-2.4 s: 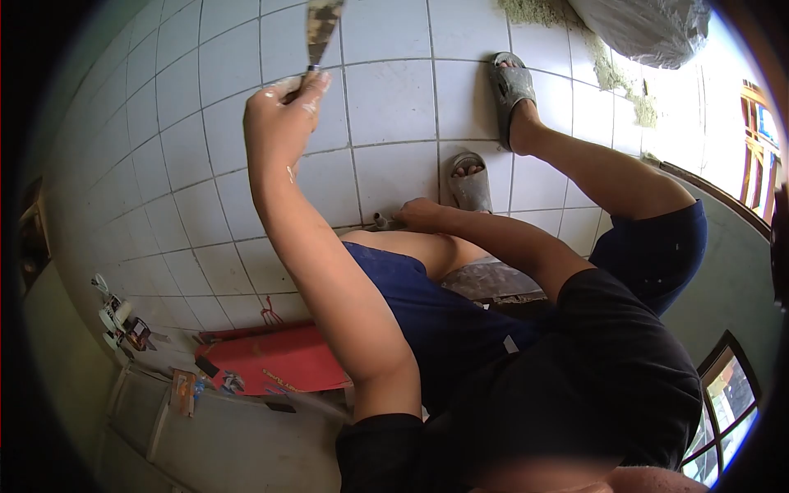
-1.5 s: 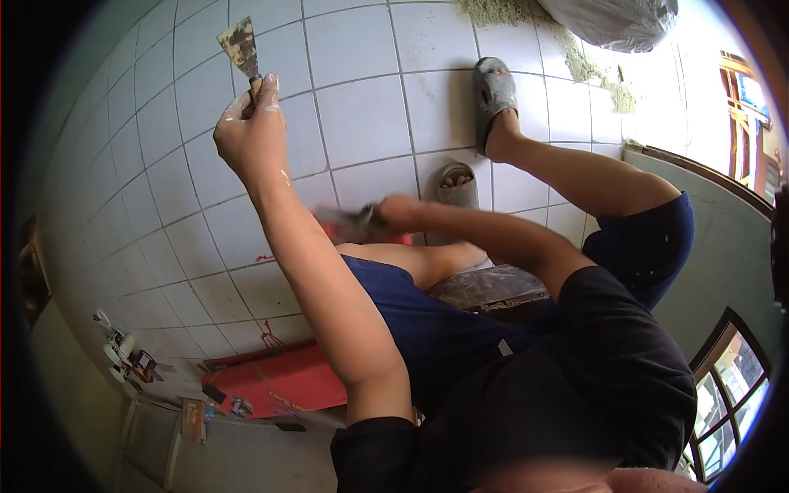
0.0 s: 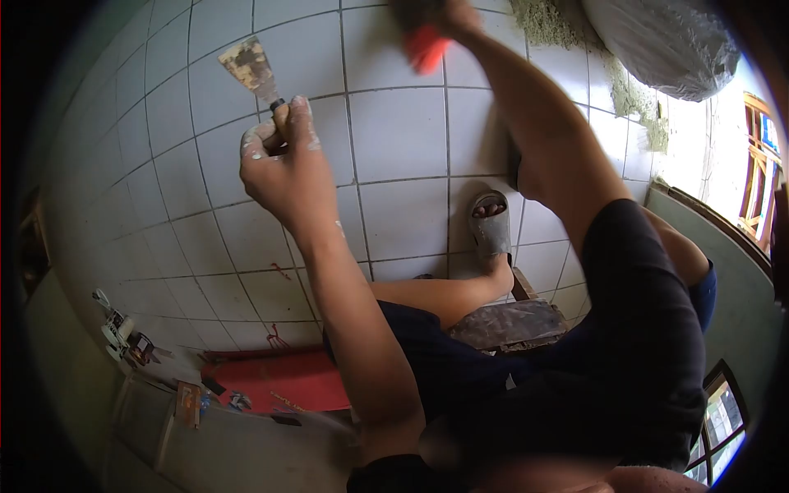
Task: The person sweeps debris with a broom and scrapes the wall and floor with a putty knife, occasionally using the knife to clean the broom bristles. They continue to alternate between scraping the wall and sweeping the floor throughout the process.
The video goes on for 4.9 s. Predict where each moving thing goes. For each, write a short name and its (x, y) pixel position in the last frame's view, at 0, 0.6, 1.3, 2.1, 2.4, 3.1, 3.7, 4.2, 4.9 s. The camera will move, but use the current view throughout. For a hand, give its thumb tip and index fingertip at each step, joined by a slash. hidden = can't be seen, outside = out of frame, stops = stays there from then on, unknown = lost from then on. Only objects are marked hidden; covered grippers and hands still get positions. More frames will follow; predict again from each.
metal putty knife: (270, 96) (254, 100) (289, 62) (358, 6) (364, 30) (320, 62) (322, 49) (280, 74) (301, 78)
red and gray broom head: (422, 27) (351, 245) (408, 219) (438, 187) (461, 161) (398, 217) (391, 224) (481, 68) (429, 164)
left hand: (297, 102)/(293, 125) (280, 104)/(283, 123) (316, 67)/(312, 88) (400, 29)/(384, 61) (405, 46)/(388, 79) (355, 72)/(345, 99) (355, 56)/(345, 84) (312, 78)/(306, 101) (330, 84)/(328, 113)
right hand: (424, 5)/(436, 11) (365, 232)/(366, 221) (426, 213)/(432, 205) (474, 192)/(473, 179) (489, 167)/(494, 155) (414, 211)/(415, 203) (416, 223)/(411, 210) (491, 68)/(502, 71) (455, 166)/(460, 144)

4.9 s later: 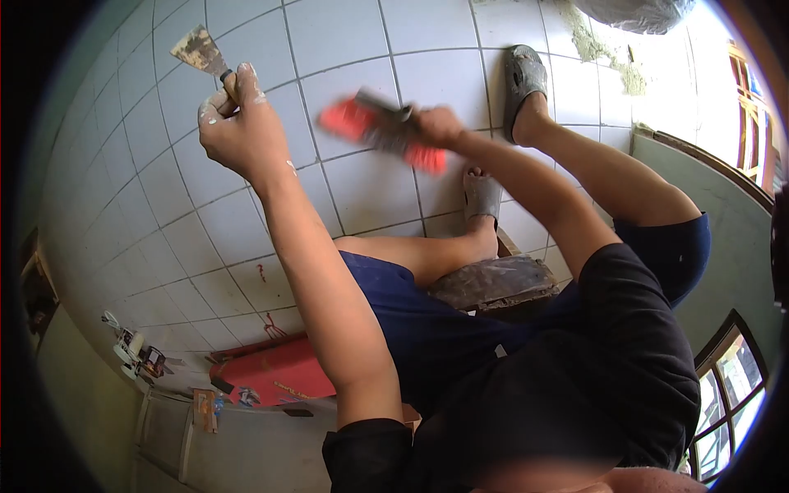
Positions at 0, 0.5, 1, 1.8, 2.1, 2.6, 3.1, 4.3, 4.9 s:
metal putty knife: (221, 70) (211, 67) (200, 89) (285, 91) (351, 91) (582, 311) (660, 344) outside (283, 67)
red and gray broom head: (383, 131) (318, 140) outside (427, 106) (470, 115) (612, 191) (717, 223) (628, 20) outside
left hand: (245, 69)/(248, 93) (236, 60)/(238, 86) (223, 82)/(229, 101) (299, 98)/(296, 115) (353, 126)/(358, 130) (615, 302)/(563, 306) (696, 301)/(664, 247) (577, 69)/(559, 73) (518, 101)/(477, 137)
right hand: (410, 128)/(412, 107) (322, 133)/(318, 119) outside (432, 109)/(445, 104) (493, 101)/(495, 104) (634, 200)/(640, 175) (699, 239)/(702, 225) (665, 145)/(698, 93) (587, 135)/(619, 51)

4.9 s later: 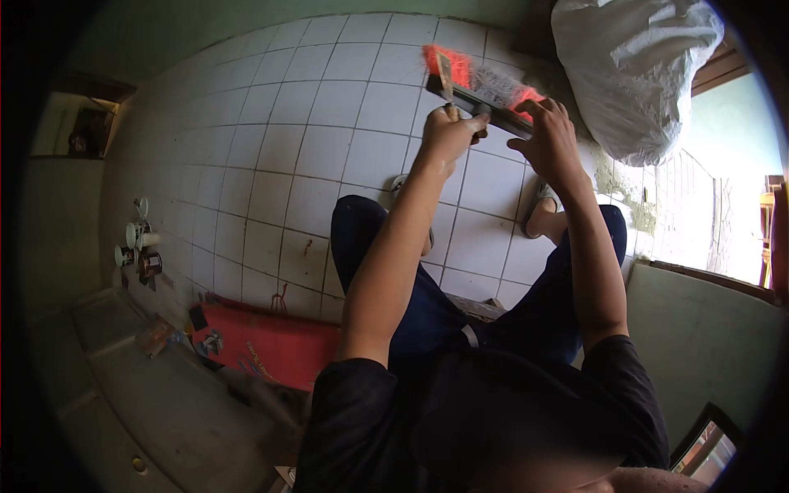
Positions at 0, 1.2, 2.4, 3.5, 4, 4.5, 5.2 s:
metal putty knife: (448, 92) (425, 99) (424, 91) (435, 101) (444, 99) (451, 105) (462, 105)
red and gray broom head: (482, 92) (499, 96) (455, 106) (453, 111) (460, 111) (472, 121) (497, 141)
left hand: (488, 116)/(478, 124) (468, 107)/(460, 113) (462, 119)/(446, 122) (465, 128)/(450, 131) (471, 132)/(457, 131) (478, 135)/(462, 137) (496, 132)/(470, 143)
right hand: (517, 141)/(522, 110) (532, 124)/(528, 109) (489, 164)/(488, 120) (482, 162)/(486, 133) (484, 167)/(493, 143) (485, 172)/(502, 146) (503, 169)/(517, 153)

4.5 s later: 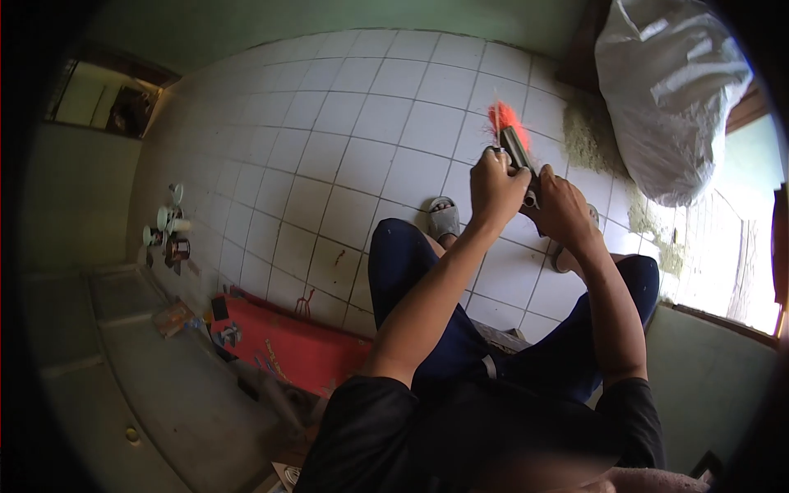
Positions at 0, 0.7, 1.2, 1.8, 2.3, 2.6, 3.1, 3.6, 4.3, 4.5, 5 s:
metal putty knife: (499, 137) (510, 138) (502, 133) (508, 129) (521, 126) (509, 133) (490, 138) (473, 119) (447, 113) (432, 96) hidden
red and gray broom head: (518, 154) (539, 177) (532, 169) (548, 168) (550, 149) (538, 156) (525, 162) (512, 138) (487, 110) (497, 96) hidden
left hand: (523, 170)/(507, 170) (540, 168)/(514, 177) (534, 169)/(506, 174) (541, 160)/(530, 156) (558, 158)/(539, 147) (546, 161)/(532, 153) (531, 159)/(521, 156) (518, 146)/(505, 150) (497, 117)/(482, 125) (513, 94)/(480, 115) unknown
right hand: (526, 207)/(544, 182) (543, 205)/(557, 190) (543, 213)/(550, 202) (547, 195)/(555, 182) (544, 194)/(562, 176) (533, 211)/(557, 189) (480, 316)/(492, 308) (481, 319)/(489, 311) (539, 244)/(550, 227) (571, 209)/(583, 123) unknown

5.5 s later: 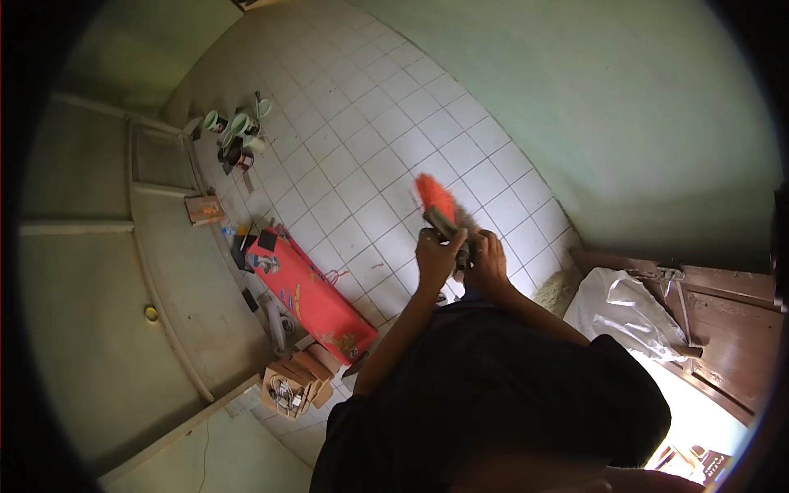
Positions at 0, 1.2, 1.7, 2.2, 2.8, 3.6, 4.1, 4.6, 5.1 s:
metal putty knife: (427, 219) (526, 188) (519, 199) (536, 222) (563, 290) (519, 329) (475, 327) (470, 305) (461, 314)
red and gray broom head: (452, 222) (528, 234) (509, 233) (505, 244) (515, 292) (512, 302) (494, 306) (496, 294) (485, 302)
left hand: (466, 233)/(445, 236) (518, 177)/(494, 178) (517, 197)/(504, 190) (541, 219)/(536, 212) (569, 280)/(565, 281) (521, 313)/(524, 329) (491, 316)/(482, 327) (493, 302)/(482, 315) (482, 311)/(474, 319)
right hand: (468, 254)/(478, 234) (516, 233)/(522, 250) (506, 233)/(503, 251) (505, 248)/(493, 258) (514, 281)/(508, 284) (516, 287)/(502, 293) (505, 296)/(492, 296) (511, 292)/(497, 289) (501, 303)/(490, 295)

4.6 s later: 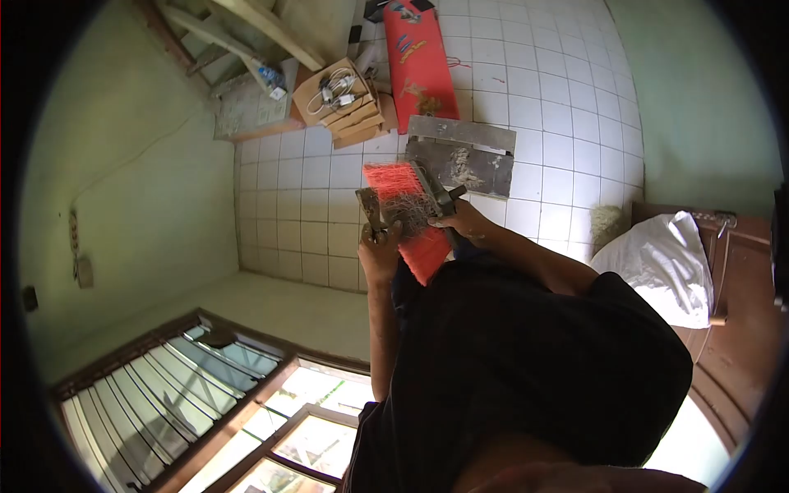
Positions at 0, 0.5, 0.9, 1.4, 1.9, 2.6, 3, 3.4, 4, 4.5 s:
metal putty knife: (372, 217) (361, 222) (395, 165) (441, 151) (531, 100) (616, 52) (635, 34) (638, 12) (676, 6) hidden
red and gray broom head: (413, 217) (400, 220) (427, 187) (460, 184) (546, 131) (635, 81) (650, 57) (658, 33) (692, 36) hidden
left hand: (397, 224)/(386, 231) (382, 227)/(379, 231) (412, 187)/(404, 184) (447, 177)/(447, 163) (538, 127)/(526, 119) (623, 74)/(609, 64) (640, 50)/(628, 41) (646, 30)/(636, 21) (684, 20)/(673, 12) unknown
right hand: (430, 223)/(427, 212) (416, 229)/(421, 215) (438, 203)/(445, 196) (461, 205)/(470, 196) (550, 153)/(552, 151) (645, 95)/(641, 95) (656, 67)/(653, 69) (668, 42)/(665, 43) (699, 45)/(695, 47) unknown

